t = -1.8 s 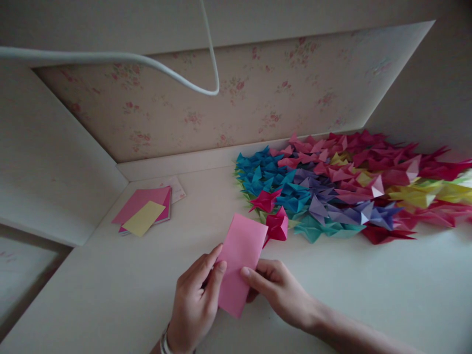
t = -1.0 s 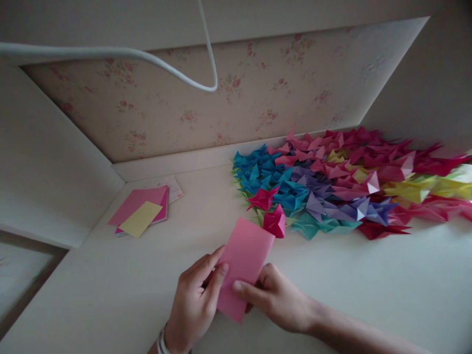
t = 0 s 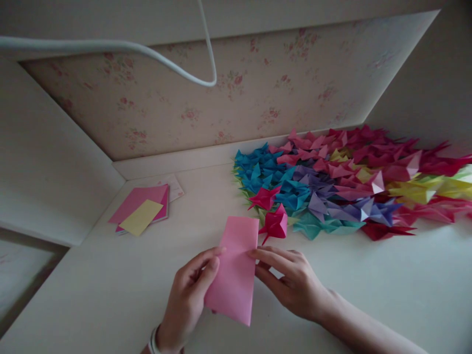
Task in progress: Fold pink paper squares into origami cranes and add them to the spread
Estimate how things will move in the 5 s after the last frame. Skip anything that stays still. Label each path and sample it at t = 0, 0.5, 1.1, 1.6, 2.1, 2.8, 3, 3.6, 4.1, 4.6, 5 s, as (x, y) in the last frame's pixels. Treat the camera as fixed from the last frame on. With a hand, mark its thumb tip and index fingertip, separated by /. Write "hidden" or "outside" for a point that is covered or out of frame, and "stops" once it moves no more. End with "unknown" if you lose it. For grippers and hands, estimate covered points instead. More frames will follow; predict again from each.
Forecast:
pink origami paper: (235, 270) (236, 249) (239, 274) (240, 280) (237, 292) (232, 285) (231, 281) (235, 282) (233, 279) (233, 291) (235, 298)
left hand: (217, 259)/(222, 251) (230, 272)/(236, 273) (228, 268)/(231, 256) (230, 267)/(233, 251) (229, 268)/(236, 260) (222, 260)/(225, 257) (221, 260)/(222, 256) (222, 262)/(225, 259) (220, 264)/(225, 262) (221, 276)/(233, 272) (225, 272)/(234, 273)
right hand: (256, 267)/(246, 257) (258, 258)/(253, 267) (253, 266)/(254, 275) (249, 266)/(247, 268) (245, 272)/(241, 275) (247, 262)/(244, 264) (246, 261)/(244, 271) (248, 260)/(250, 273) (251, 263)/(251, 269) (246, 278)/(253, 287) (249, 284)/(259, 297)

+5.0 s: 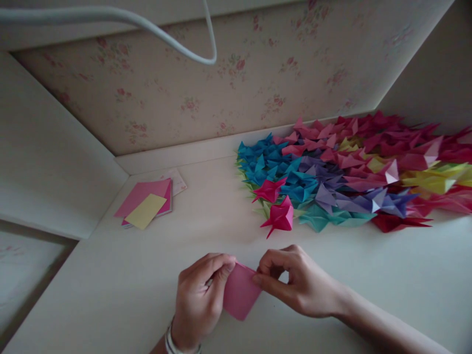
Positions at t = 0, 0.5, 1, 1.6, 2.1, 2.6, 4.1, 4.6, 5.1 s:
pink origami paper: (241, 290) (238, 280) (240, 278) (245, 296) (242, 303) (240, 293) (249, 291) (236, 262) (230, 248)
left hand: (230, 265)/(239, 266) (222, 258)/(227, 254) (225, 254)/(227, 252) (237, 274)/(244, 263) (239, 270)/(245, 279) (233, 264)/(237, 263) (238, 272)/(236, 257) (221, 250)/(221, 247) (219, 247)/(216, 255)
right hand: (255, 277)/(265, 289) (257, 257)/(260, 258) (260, 250)/(259, 243) (251, 270)/(251, 285) (245, 276)/(248, 293) (247, 276)/(256, 294) (256, 254)/(262, 272) (262, 252)/(251, 237) (251, 282)/(238, 264)

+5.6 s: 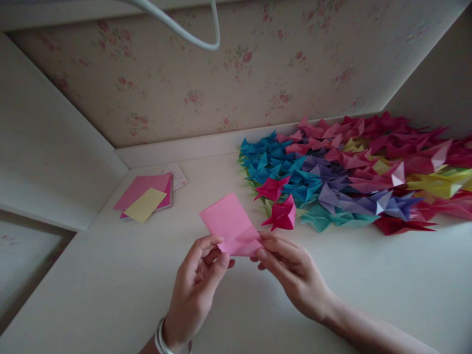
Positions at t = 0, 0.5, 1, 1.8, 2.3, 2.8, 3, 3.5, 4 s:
pink origami paper: (231, 227) (231, 232) (230, 234) (231, 242) (241, 249) (223, 232) (224, 232) (232, 262) (237, 237)
left hand: (224, 254)/(224, 246) (228, 256)/(227, 254) (228, 254)/(224, 251) (232, 252)/(231, 252) (242, 261)/(246, 252) (224, 242)/(222, 242) (225, 242)/(226, 253) (225, 264)/(230, 233) (215, 251)/(221, 237)
right hand: (260, 254)/(252, 261) (259, 249)/(256, 257) (257, 248)/(257, 246) (254, 250)/(252, 238) (241, 268)/(240, 244) (248, 253)/(246, 247) (251, 253)/(248, 245) (253, 280)/(244, 262) (258, 267)/(249, 267)

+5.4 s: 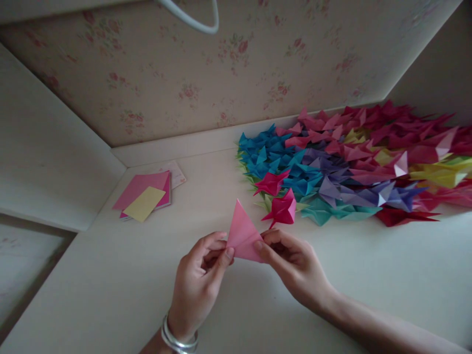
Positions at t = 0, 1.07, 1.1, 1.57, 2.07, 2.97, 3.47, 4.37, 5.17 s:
pink origami paper: (242, 237) (242, 239) (241, 239) (241, 239) (248, 247) (236, 233) (263, 276) (233, 235) (252, 274)
left hand: (231, 251)/(228, 237) (235, 250)/(235, 238) (235, 250)/(234, 237) (235, 250)/(233, 235) (240, 257)/(245, 253) (229, 245)/(230, 242) (255, 275)/(255, 286) (224, 242)/(227, 242) (239, 259)/(247, 263)
right hand: (257, 243)/(261, 255) (256, 245)/(257, 240) (255, 245)/(257, 240) (255, 245)/(254, 236) unknown

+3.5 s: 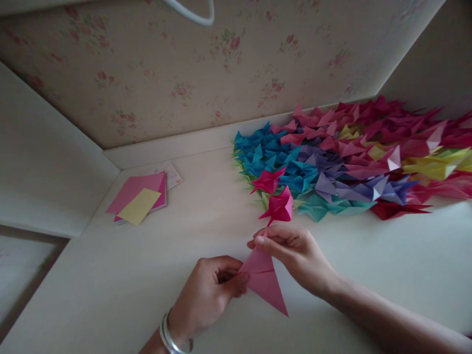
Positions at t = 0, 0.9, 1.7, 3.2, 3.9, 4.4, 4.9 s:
pink origami paper: (262, 275) (231, 235) (250, 275) (253, 265) (266, 285) (250, 274) (251, 269)
left hand: (254, 275)/(254, 286) (222, 242)/(225, 242) (237, 260)/(245, 264) (236, 253)/(241, 249) (247, 263)/(251, 258) (233, 253)/(238, 251) (242, 255)/(248, 268)
right hand: (254, 240)/(254, 251) (246, 255)/(243, 270) (267, 285)/(250, 280) (260, 260)/(254, 229) (264, 255)/(253, 233) (258, 242)/(246, 242) (253, 245)/(251, 256)

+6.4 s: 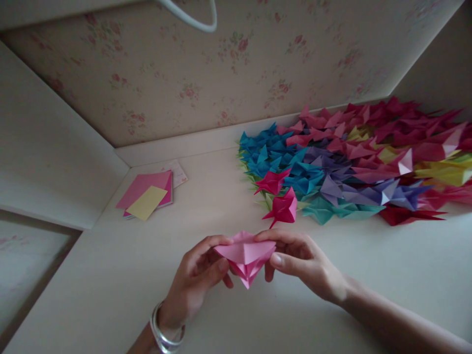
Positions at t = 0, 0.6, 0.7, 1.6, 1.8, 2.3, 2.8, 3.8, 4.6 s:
left hand: (229, 258)/(233, 244) (236, 272)/(241, 248) (234, 272)/(240, 245) (237, 285)/(245, 250) (241, 290)/(247, 251) (242, 271)/(247, 256) (242, 268)/(247, 255) (247, 264)/(254, 272) (243, 257)/(248, 243)
right hand: (269, 256)/(253, 243) (257, 258)/(247, 251) (258, 259)/(247, 251) (257, 262)/(246, 257) (257, 260)/(246, 258) (255, 278)/(244, 260) (257, 275)/(242, 260) (251, 258)/(250, 272) (252, 249)/(252, 260)

